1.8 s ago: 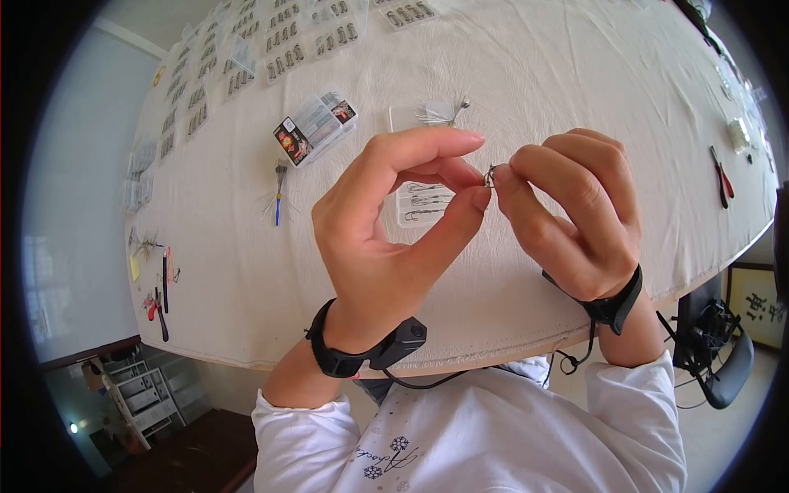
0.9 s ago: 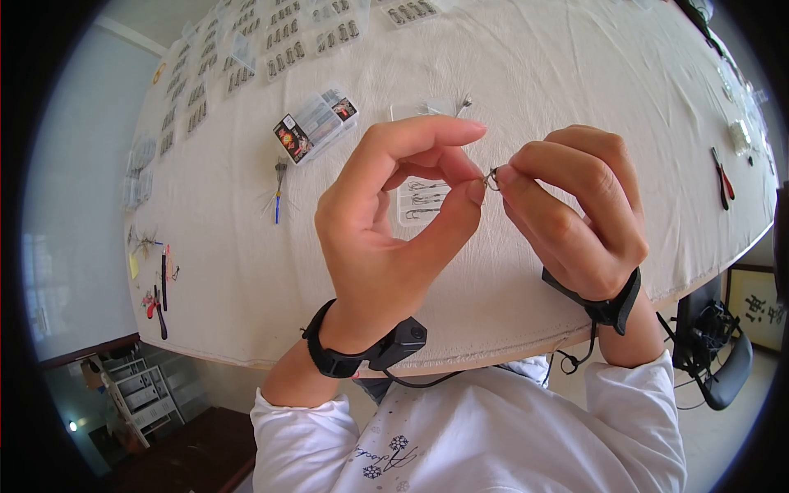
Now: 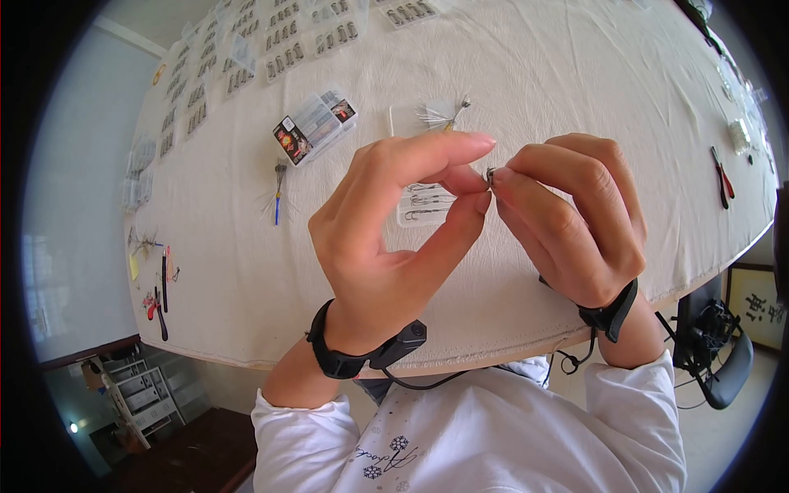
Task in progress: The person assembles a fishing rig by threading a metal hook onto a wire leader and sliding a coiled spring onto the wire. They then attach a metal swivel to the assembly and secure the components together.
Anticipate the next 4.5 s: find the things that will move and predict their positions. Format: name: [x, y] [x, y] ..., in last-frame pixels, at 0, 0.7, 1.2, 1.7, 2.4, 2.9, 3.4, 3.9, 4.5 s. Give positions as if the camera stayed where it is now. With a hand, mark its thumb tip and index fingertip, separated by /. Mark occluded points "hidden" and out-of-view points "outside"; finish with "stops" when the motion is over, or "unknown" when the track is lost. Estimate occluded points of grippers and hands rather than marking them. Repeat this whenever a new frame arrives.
metal fishing rig with coiled spring and swivel: [491, 179] [492, 189] [476, 200] [477, 191] [492, 209] [499, 207] [503, 205] [505, 206] [496, 208]
left hand: [464, 189]/[465, 140] [461, 186]/[460, 175] [464, 182]/[447, 175] [460, 178]/[444, 171] [457, 177]/[445, 171] [447, 180]/[445, 173] [442, 186]/[444, 181] [457, 194]/[458, 181] [442, 191]/[451, 181]
right hand: [506, 185]/[512, 176] [504, 183]/[510, 173] [479, 202]/[496, 145] [485, 194]/[493, 169] [499, 173]/[504, 168] [498, 172]/[505, 166] [504, 162]/[508, 159] [504, 164]/[510, 157] [496, 167]/[502, 158]

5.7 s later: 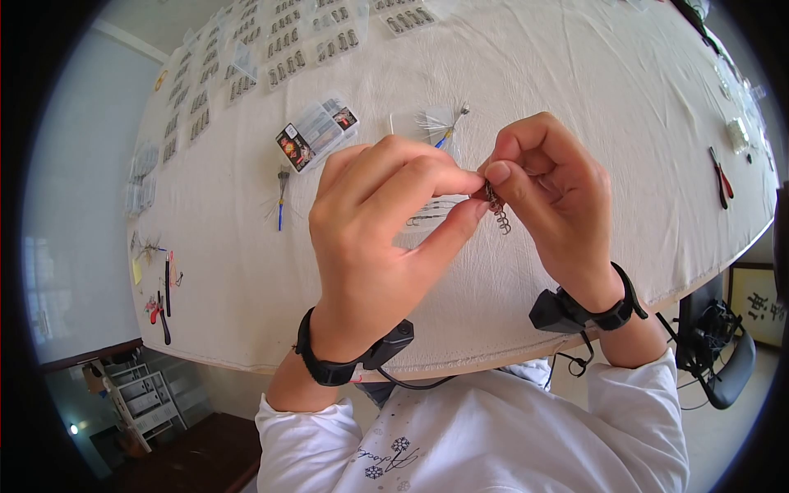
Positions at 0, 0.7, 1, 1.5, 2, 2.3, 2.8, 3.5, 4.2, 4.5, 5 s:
metal fishing rig with coiled spring and swivel: [496, 207] [482, 208] [490, 205] [492, 197] [489, 196] [485, 197] [488, 205] [494, 226] [470, 209] [456, 200] [468, 194]
left hand: [456, 198]/[458, 183] [441, 185]/[449, 182] [448, 183]/[452, 177] [451, 185]/[450, 160] [473, 196]/[461, 179] [466, 191]/[447, 175] [461, 198]/[451, 157] [450, 201]/[447, 145] [464, 218]/[460, 153] [453, 198]/[452, 144] [464, 184]/[458, 134]
right hand: [491, 165]/[500, 159] [488, 170]/[495, 166] [491, 169]/[494, 167] [493, 166]/[497, 165] [488, 173]/[498, 166] [483, 179]/[496, 169] [483, 178]/[496, 171] [486, 182]/[482, 180] [476, 192]/[470, 204] [475, 198]/[471, 186] [482, 191]/[485, 181]

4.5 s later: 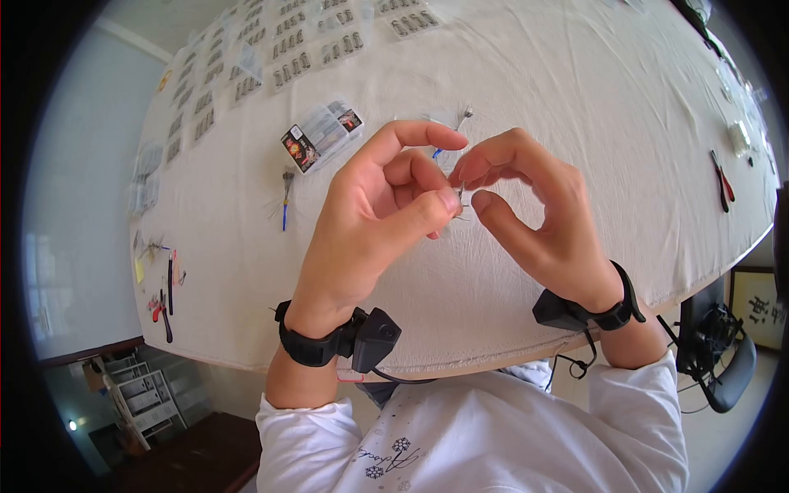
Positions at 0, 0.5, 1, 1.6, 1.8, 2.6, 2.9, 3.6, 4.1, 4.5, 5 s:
metal fishing rig with coiled spring and swivel: [460, 201] [472, 195] [483, 183] [488, 171] [486, 173] [481, 182] [485, 183] [476, 188] [475, 190] [475, 186] [491, 183]
left hand: [457, 199]/[456, 146] [468, 185]/[463, 137] [489, 203]/[480, 185] [471, 182]/[473, 171] [472, 187]/[470, 175] [471, 191]/[465, 183] [473, 193]/[471, 184] [464, 190]/[453, 184] [473, 199]/[467, 183] [470, 189]/[458, 176] [482, 199]/[471, 184]
right hand: [479, 200]/[475, 188] [486, 193]/[489, 183] [505, 165]/[493, 170] [512, 150]/[485, 170] [508, 152]/[483, 174] [491, 176]/[491, 174] [495, 173]/[495, 174] [487, 183]/[490, 180] [494, 178]/[493, 179] [490, 179]/[491, 178] [501, 167]/[493, 175]

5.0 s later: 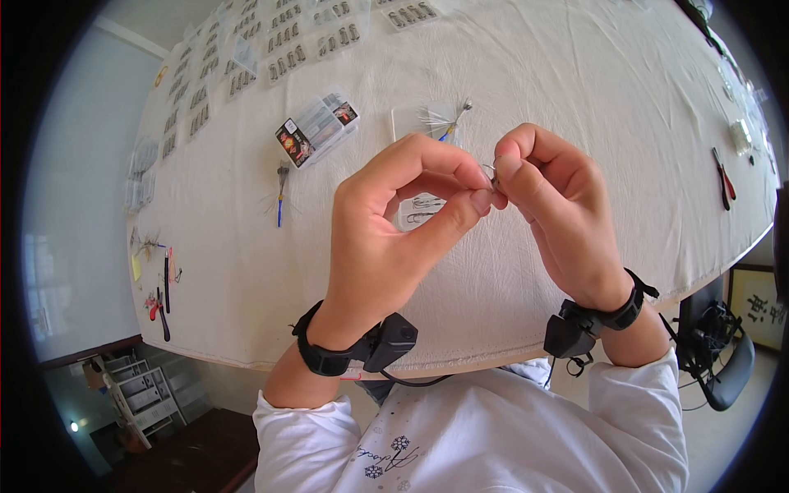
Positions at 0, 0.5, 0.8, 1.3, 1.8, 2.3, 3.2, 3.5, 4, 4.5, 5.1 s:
metal fishing rig with coiled spring and swivel: [491, 177] [460, 188] [451, 186] [483, 176] [482, 178] [484, 181] [494, 172] [499, 173] [499, 180] [497, 181] [490, 183]
left hand: [481, 194]/[470, 179] [480, 196]/[471, 172] [471, 192]/[465, 172] [462, 176]/[461, 167] [465, 175]/[463, 170] [475, 184]/[471, 172] [490, 197]/[476, 173] [490, 196]/[487, 156] [484, 193]/[485, 177] [482, 184]/[486, 172] [481, 194]/[476, 183]
right hand: [501, 161]/[493, 169] [498, 162]/[496, 179] [496, 161]/[487, 169] [502, 161]/[490, 174] [502, 160]/[496, 178] [502, 161]/[499, 184] [516, 155]/[506, 174] [522, 152]/[510, 166] [516, 154]/[510, 168] [512, 159]/[510, 172] [504, 164]/[500, 175]

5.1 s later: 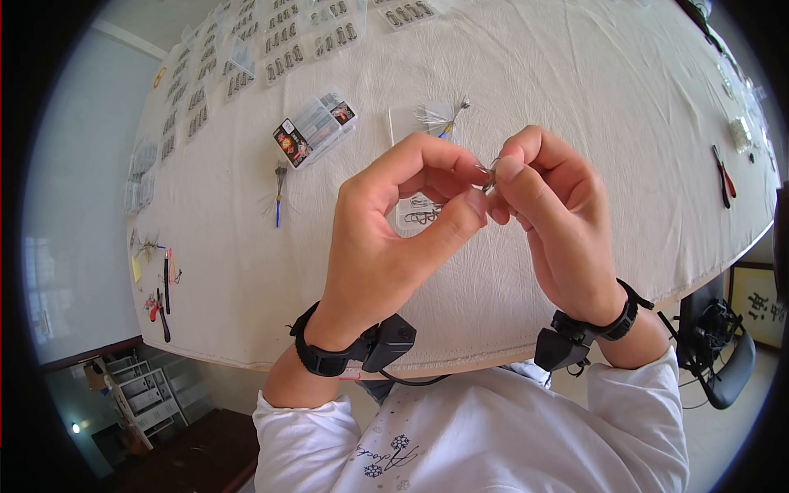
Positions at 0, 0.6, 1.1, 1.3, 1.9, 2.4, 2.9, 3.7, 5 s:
left hand: [478, 194]/[473, 183] [466, 181]/[471, 178] [464, 183]/[461, 176] [464, 179]/[458, 172] [462, 176]/[456, 173] [473, 185]/[462, 182] [473, 179]/[464, 185] [486, 194]/[463, 181] [475, 186]/[472, 181]
right hand: [501, 163]/[498, 174] [511, 155]/[504, 153] [492, 181]/[499, 172] [492, 180]/[502, 173] [491, 185]/[498, 182] [491, 180]/[498, 177] [490, 179]/[495, 177] [489, 183]/[500, 175] [500, 182]/[510, 176]

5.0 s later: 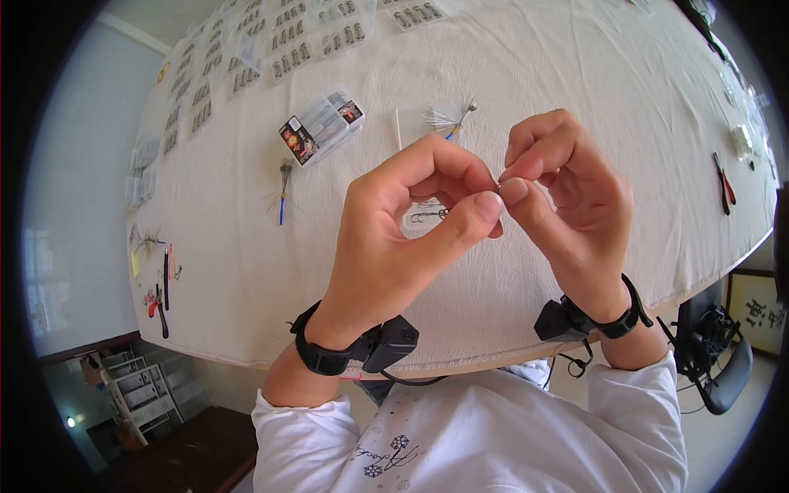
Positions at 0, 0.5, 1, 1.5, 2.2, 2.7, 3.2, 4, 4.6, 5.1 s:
metal fishing rig with coiled spring and swivel: [498, 187] [494, 180] [493, 180] [464, 192] [462, 192] [461, 186] [461, 191] [450, 190] [450, 191] [484, 185]
left hand: [488, 188]/[483, 182] [483, 180]/[472, 158] [476, 195]/[454, 145] [478, 197]/[458, 149] [461, 191]/[462, 161] [470, 188]/[459, 157] [468, 193]/[463, 181] [473, 193]/[465, 181] stops
right hand: [511, 184]/[520, 179] [527, 165]/[527, 158] [536, 160]/[530, 153] [513, 183]/[522, 166] [512, 179]/[512, 170] [507, 182]/[517, 166] [500, 185]/[507, 172] [508, 180]/[509, 168] [519, 178]/[524, 162] [502, 189]/[509, 177]

